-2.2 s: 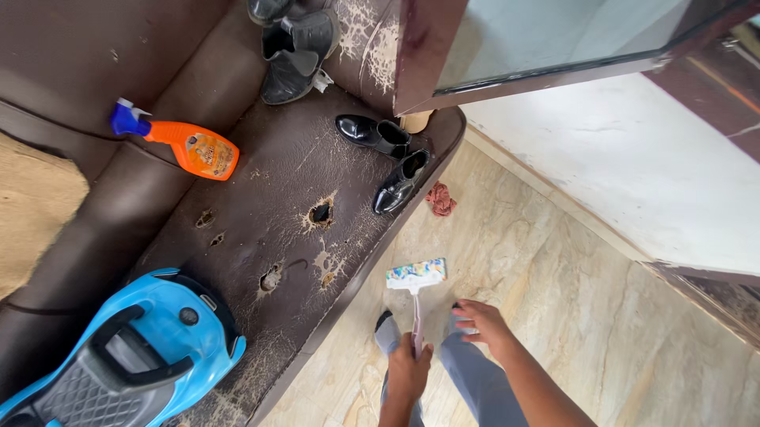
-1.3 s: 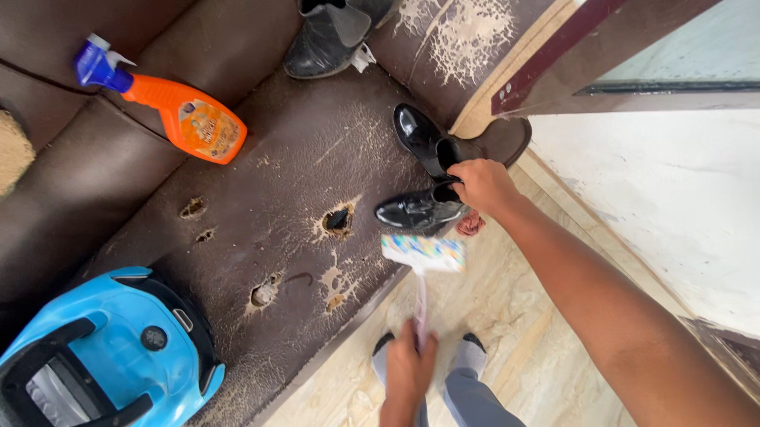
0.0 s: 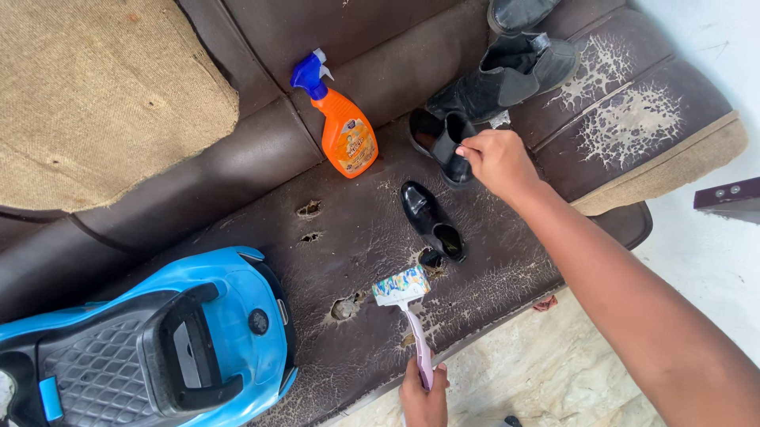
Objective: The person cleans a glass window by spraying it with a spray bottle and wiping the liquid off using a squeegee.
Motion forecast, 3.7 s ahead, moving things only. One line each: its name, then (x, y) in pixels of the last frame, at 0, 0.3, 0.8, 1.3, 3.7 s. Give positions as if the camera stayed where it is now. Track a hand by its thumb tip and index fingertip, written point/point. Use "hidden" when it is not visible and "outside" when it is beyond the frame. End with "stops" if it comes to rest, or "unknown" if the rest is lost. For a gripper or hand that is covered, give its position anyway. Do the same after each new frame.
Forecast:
squeegee with patterned head and pink handle: (405, 305) (405, 308) (417, 310) (456, 323) (563, 344)
shiny black ankle boot: (431, 221) (431, 221) (426, 181) (410, 164) (410, 164)
reddish-pink cloth: (545, 304) hidden hidden hidden (635, 390)
left hand: (439, 365)/(429, 354) (441, 366)/(432, 356) (449, 369)/(440, 363) (484, 386)/(474, 379) (529, 366)/(526, 356)
right hand: (462, 149)/(467, 145) (443, 211)/(455, 171) (443, 209)/(439, 177) (543, 275)/(557, 256) (622, 390)/(637, 394)

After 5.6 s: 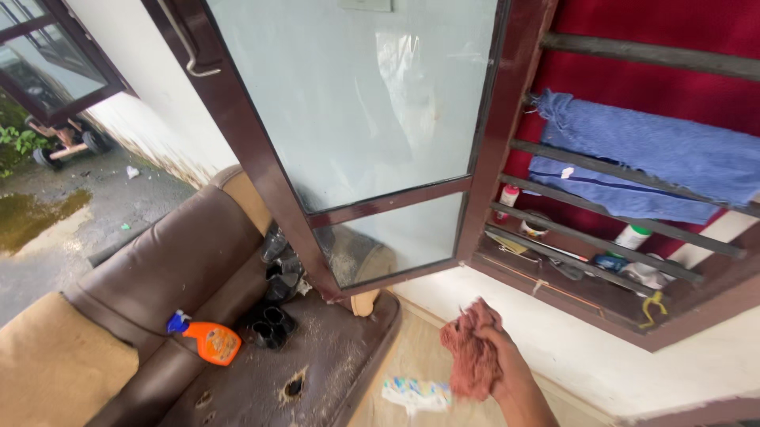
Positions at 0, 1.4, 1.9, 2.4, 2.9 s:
squeegee with patterned head and pink handle: (413, 406) outside outside outside outside
reddish-pink cloth: (473, 349) outside outside outside outside
left hand: (404, 421)/(396, 419) outside outside outside outside
right hand: (480, 327)/(478, 303) outside outside outside (231, 416)/(240, 413)

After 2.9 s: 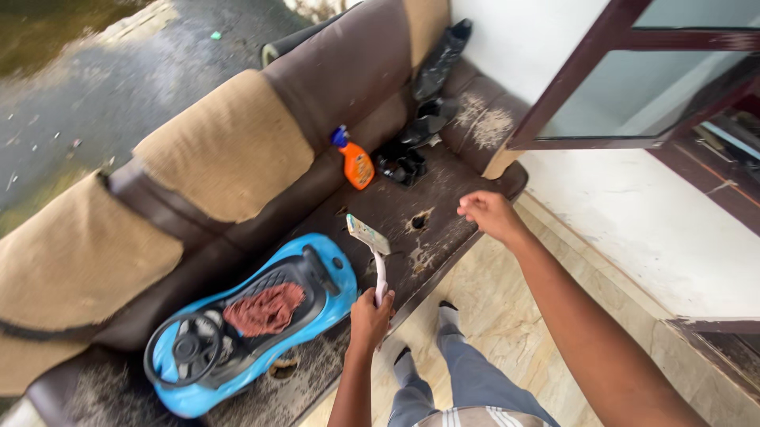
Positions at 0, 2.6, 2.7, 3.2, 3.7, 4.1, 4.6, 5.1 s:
squeegee with patterned head and pink handle: (375, 250) (352, 228) stops
reddish-pink cloth: (264, 308) (265, 307) (269, 304) (260, 297) (273, 271) (306, 173) (461, 104) (520, 125)
orange spray bottle with blue nozzle: (355, 163) (355, 163) (355, 163) (355, 163) (344, 153) (412, 151) (514, 112) (542, 136)
glass window sash with maroon frame: (635, 77) (529, 166) (557, 147) (588, 194) stops
left hand: (393, 291)/(388, 297) (297, 308)/(280, 315) (304, 311)/(279, 312) (286, 303)/(278, 310) (269, 270)/(262, 273) (307, 190)/(298, 188) (424, 119)/(420, 123) (490, 117)/(484, 123)
right hand: (464, 203)/(461, 205) (531, 159)/(549, 152) (494, 162)/(509, 157) (350, 165)/(360, 147) (345, 148)/(347, 135) (409, 117)/(411, 107) (513, 69)/(517, 62) (543, 84)/(545, 86)

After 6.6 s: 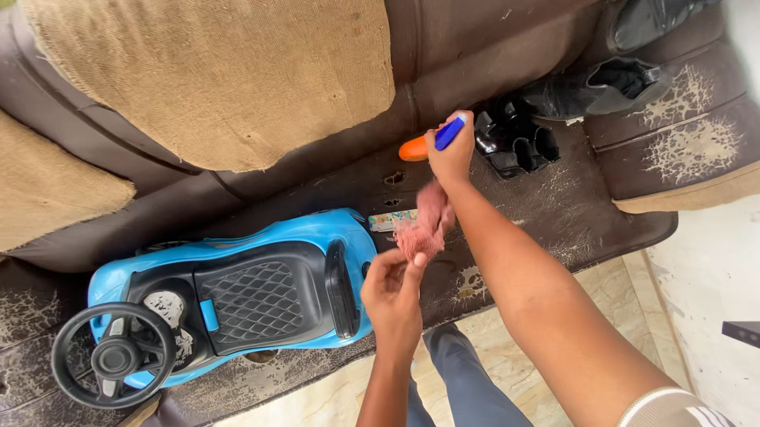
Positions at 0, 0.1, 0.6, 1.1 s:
reddish-pink cloth: (424, 222) (422, 206) (400, 228) (520, 280)
orange spray bottle with blue nozzle: (425, 144) (424, 140) (421, 127) (489, 147)
left hand: (418, 260)/(413, 260) (421, 243)/(414, 240) (413, 246)/(409, 246) (524, 294)/(522, 274)
right hand: (432, 130)/(451, 120) (428, 131)/(447, 116) (417, 157)/(441, 108) (518, 316)/(513, 292)

